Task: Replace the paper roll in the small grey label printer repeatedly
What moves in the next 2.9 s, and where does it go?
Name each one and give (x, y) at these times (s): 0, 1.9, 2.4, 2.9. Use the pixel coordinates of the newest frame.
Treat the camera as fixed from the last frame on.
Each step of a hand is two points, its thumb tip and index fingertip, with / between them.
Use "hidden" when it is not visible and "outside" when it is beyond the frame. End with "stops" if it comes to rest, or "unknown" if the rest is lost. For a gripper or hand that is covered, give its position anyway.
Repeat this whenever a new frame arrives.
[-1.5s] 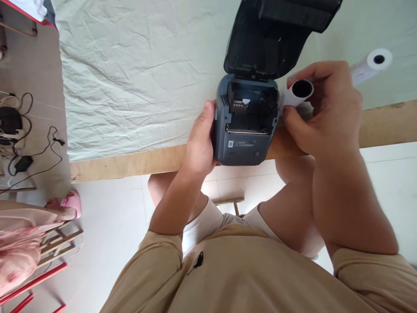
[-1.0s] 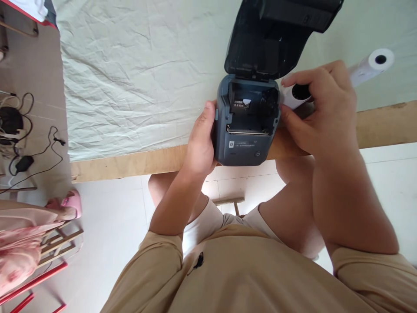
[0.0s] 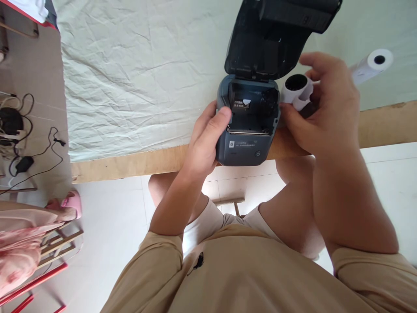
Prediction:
thin paper roll with wide black core: (293, 90) (251, 124) hidden hidden
left hand: (212, 93)/(240, 112) (254, 130)/(237, 113) (241, 121)/(237, 104) (207, 88)/(238, 93)
right hand: (283, 111)/(291, 63) (296, 103)/outside (261, 124)/(268, 78) (263, 122)/(267, 72)

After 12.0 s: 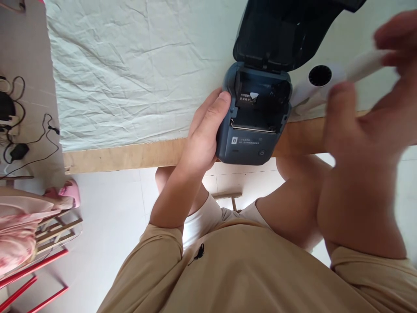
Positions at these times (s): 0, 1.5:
thin paper roll with wide black core: (311, 85) (324, 83)

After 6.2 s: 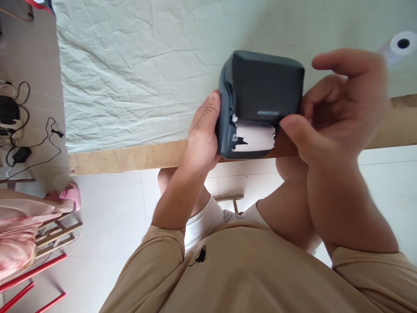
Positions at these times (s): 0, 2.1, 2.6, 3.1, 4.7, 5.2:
thick paper roll with narrow core: (395, 50) (395, 50) (373, 70) (283, 83) (260, 117) hidden

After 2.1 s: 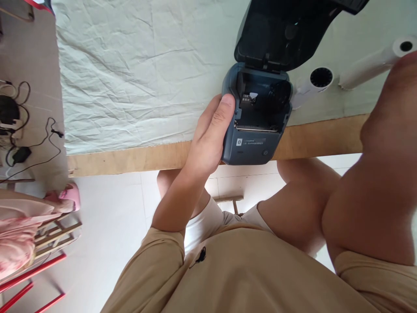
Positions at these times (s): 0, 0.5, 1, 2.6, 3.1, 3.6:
thick paper roll with narrow core: (377, 64) (375, 73) (284, 89) (260, 122) hidden hidden

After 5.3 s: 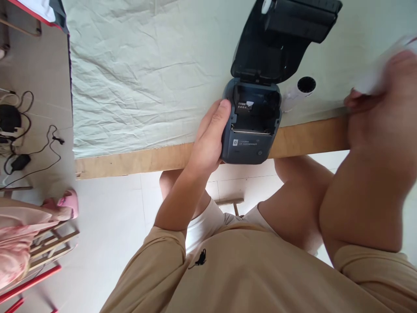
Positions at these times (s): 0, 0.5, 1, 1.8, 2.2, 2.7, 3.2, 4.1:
thin paper roll with wide black core: (298, 94) (298, 94) (295, 98) (265, 102) (253, 122) (253, 120) hidden hidden
left hand: (218, 83)/(246, 109) (216, 82)/(246, 103) (211, 89)/(240, 111) (235, 97)/(244, 110) (237, 102)/(242, 109) (256, 128)/(241, 99) (249, 103)/(244, 101) unknown

